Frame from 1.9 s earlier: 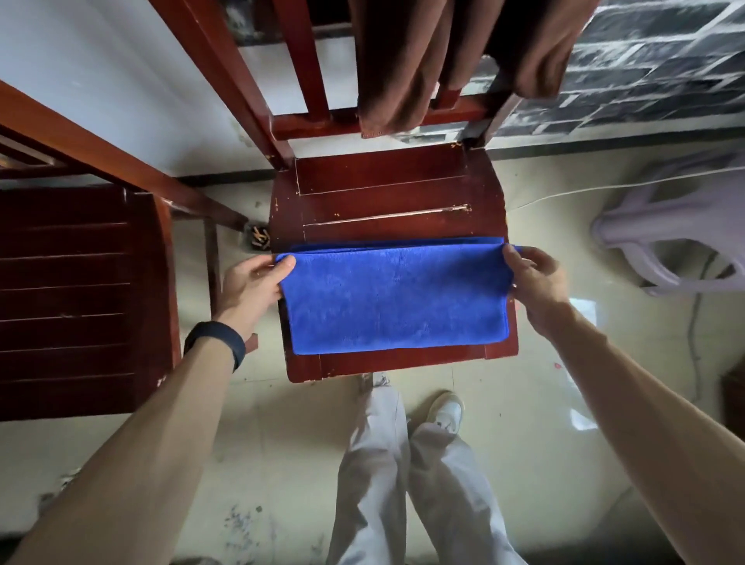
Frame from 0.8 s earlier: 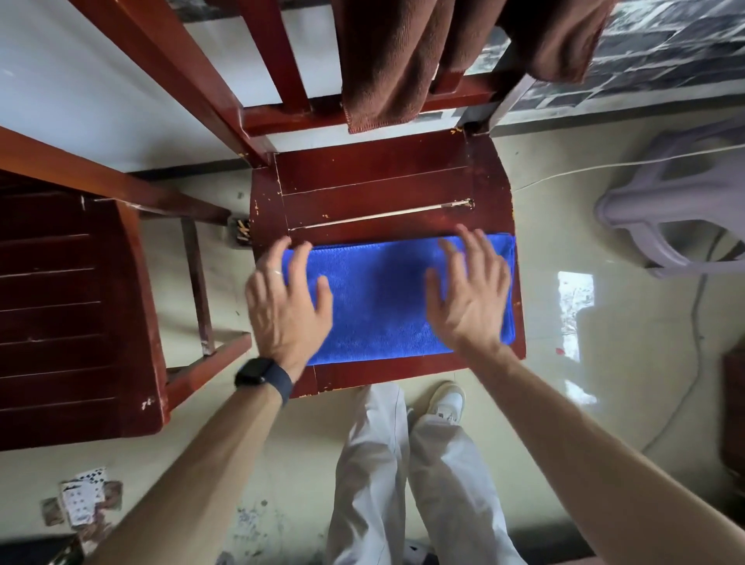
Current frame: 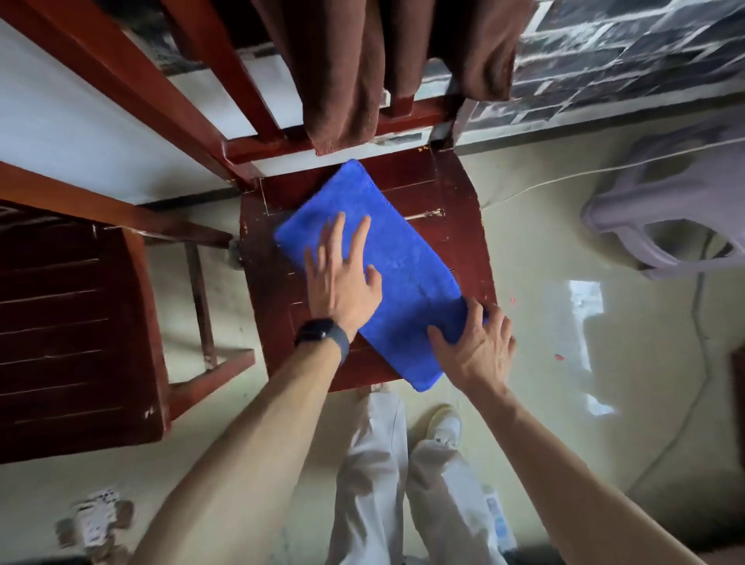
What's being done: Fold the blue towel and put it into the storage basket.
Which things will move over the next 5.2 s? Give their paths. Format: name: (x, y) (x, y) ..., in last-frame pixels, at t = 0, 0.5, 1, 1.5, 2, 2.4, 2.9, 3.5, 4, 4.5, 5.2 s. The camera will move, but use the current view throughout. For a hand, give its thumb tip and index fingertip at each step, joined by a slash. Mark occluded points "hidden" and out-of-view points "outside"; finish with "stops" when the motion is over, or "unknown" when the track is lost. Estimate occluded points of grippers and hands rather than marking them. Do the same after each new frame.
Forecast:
blue towel: (378, 271) (378, 286) (395, 402) (375, 349) (371, 327) (370, 326) (374, 325) (378, 326) (466, 367) hidden hidden
left hand: (367, 272)/(359, 225) (405, 358)/(400, 368) (362, 466)/(347, 457) (337, 327)/(323, 357) (326, 289)/(323, 320) (327, 285)/(316, 310) (355, 334)/(336, 294) (339, 320)/(336, 322) (396, 342)/(396, 323) unknown
right hand: (433, 328)/(465, 303) (450, 332)/(468, 320) (473, 454)/(474, 438) (428, 305)/(432, 309) (424, 271)/(427, 284) (423, 269)/(440, 280) (417, 309)/(433, 272) (414, 317)/(417, 309) (511, 367)/(502, 353) unknown

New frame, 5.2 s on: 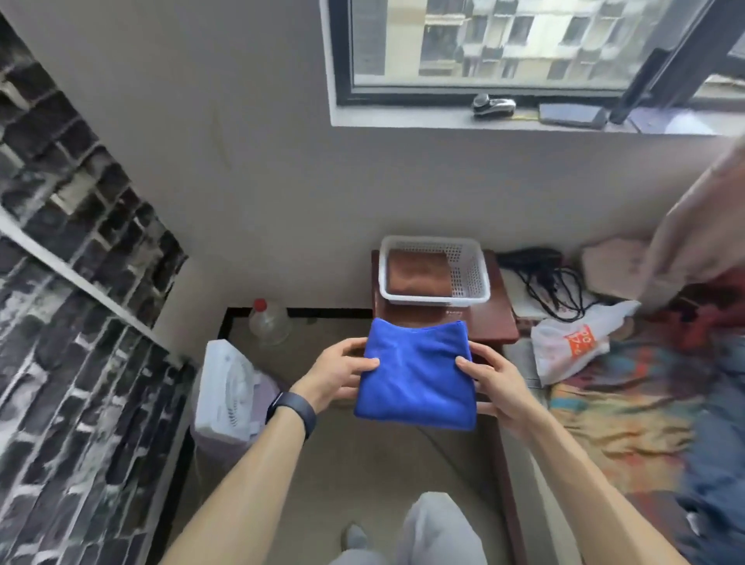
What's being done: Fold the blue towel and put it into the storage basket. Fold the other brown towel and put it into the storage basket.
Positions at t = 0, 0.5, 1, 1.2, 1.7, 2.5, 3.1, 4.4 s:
blue towel: (417, 375) (438, 266) (424, 249) (424, 251) (421, 244) (415, 257) (416, 241) hidden
left hand: (380, 362)/(377, 344) (405, 274)/(399, 265) (399, 261)/(392, 257) (399, 259)/(390, 257) (411, 263)/(405, 246) (412, 265)/(405, 249) (339, 297)/(320, 281) unknown
right hand: (454, 361)/(456, 345) (459, 264)/(461, 258) (442, 256)/(441, 255) (443, 261)/(442, 259) (426, 259)/(433, 247) (422, 263)/(434, 253) (389, 269)/(384, 259) unknown

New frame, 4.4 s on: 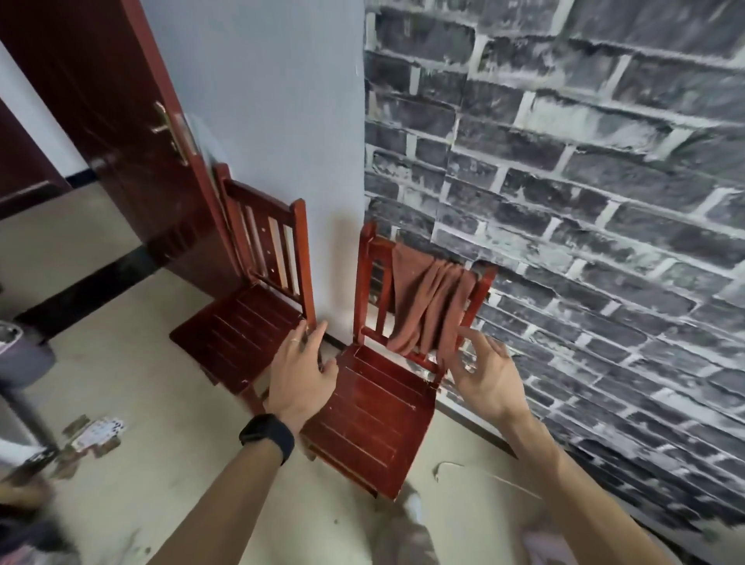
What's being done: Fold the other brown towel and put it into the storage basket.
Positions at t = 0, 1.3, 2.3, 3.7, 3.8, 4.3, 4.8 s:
brown towel: (428, 303) (420, 247) (373, 403) (309, 426) (307, 422) (355, 399) (363, 400)
left hand: (333, 356)/(322, 321) (411, 260)/(409, 270) (332, 340)/(336, 344) (257, 391)/(262, 386) (267, 380)/(269, 377) (335, 354)/(333, 354) (347, 350)/(351, 343)
right hand: (451, 352)/(456, 337) (457, 224)/(452, 223) (486, 442)/(477, 438) (388, 477)/(392, 468) (391, 466)/(392, 457) (423, 408)/(424, 408) (428, 395)/(438, 389)

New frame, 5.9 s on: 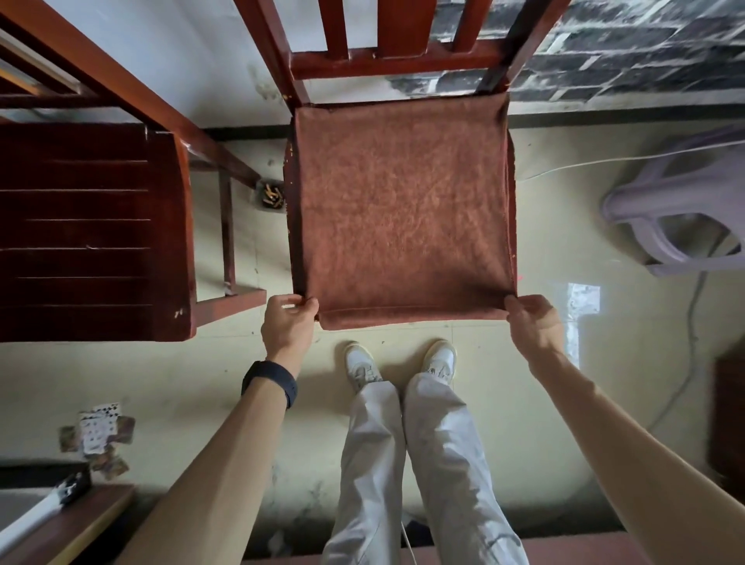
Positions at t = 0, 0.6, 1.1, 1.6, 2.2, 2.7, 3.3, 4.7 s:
brown towel: (405, 212) (408, 223) (414, 232) (417, 239) (418, 257) (420, 255) (433, 301) (462, 401)
left hand: (314, 297)/(306, 300) (346, 316)/(346, 320) (336, 332)/(338, 335) (331, 338)/(321, 325) (327, 356)/(334, 351) (328, 356)/(323, 349) (281, 388)/(303, 349) (63, 377)/(108, 355)
right hand: (511, 297)/(513, 301) (501, 311)/(503, 314) (516, 317)/(514, 320) (539, 330)/(542, 330) (529, 344)/(536, 341) (534, 344)/(543, 339) (609, 351)/(619, 335) outside

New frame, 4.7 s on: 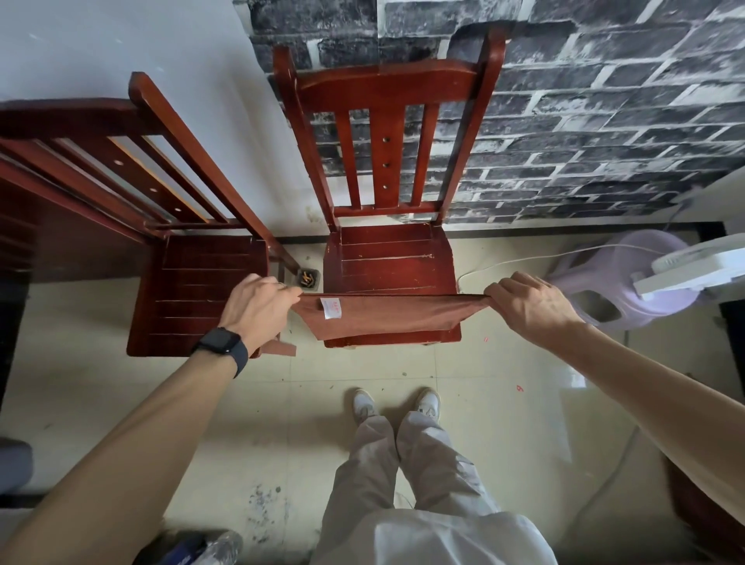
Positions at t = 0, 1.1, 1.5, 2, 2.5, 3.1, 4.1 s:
brown towel: (390, 315) (393, 221) (390, 301) (391, 300) (390, 297) (391, 294) (394, 291)
left hand: (282, 303)/(291, 300) (303, 236)/(309, 227) (319, 357)/(328, 351) (333, 312)/(329, 312) (341, 268)/(336, 271) (338, 263)/(333, 266) (372, 291)/(371, 270)
right hand: (496, 295)/(504, 297) (483, 226)/(485, 221) (464, 351)/(464, 346) (454, 314)/(455, 314) (446, 269)/(449, 271) (449, 269)/(452, 272) (432, 283)/(443, 267)

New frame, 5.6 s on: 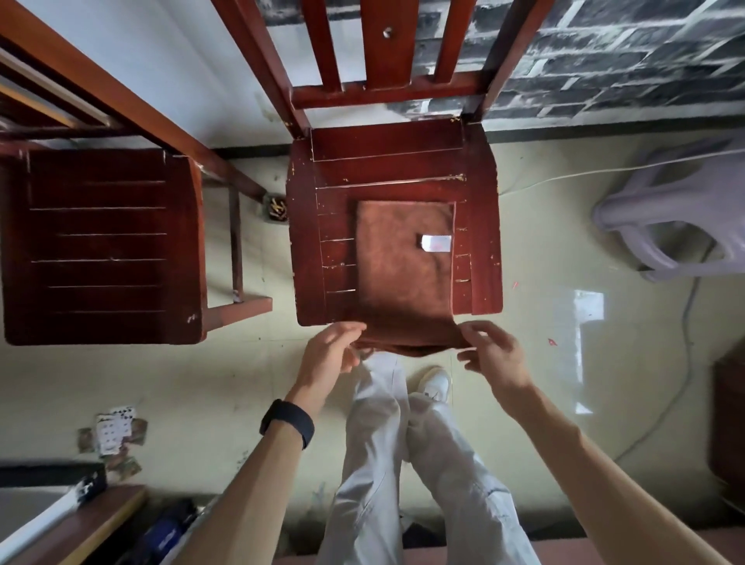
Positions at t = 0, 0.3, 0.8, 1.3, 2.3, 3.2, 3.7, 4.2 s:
brown towel: (405, 277) (404, 254) (405, 246) (404, 245) (404, 237) (451, 262) outside hidden
left hand: (358, 333)/(365, 328) (363, 241)/(355, 257) (359, 202)/(355, 222) (360, 206)/(346, 203) (354, 226)/(330, 196) (408, 246)/(410, 230) outside unknown
right hand: (463, 333)/(459, 329) (454, 236)/(455, 248) (453, 201)/(456, 218) (450, 198)/(467, 212) (459, 230)/(489, 217) (498, 268)/(502, 250) outside unknown

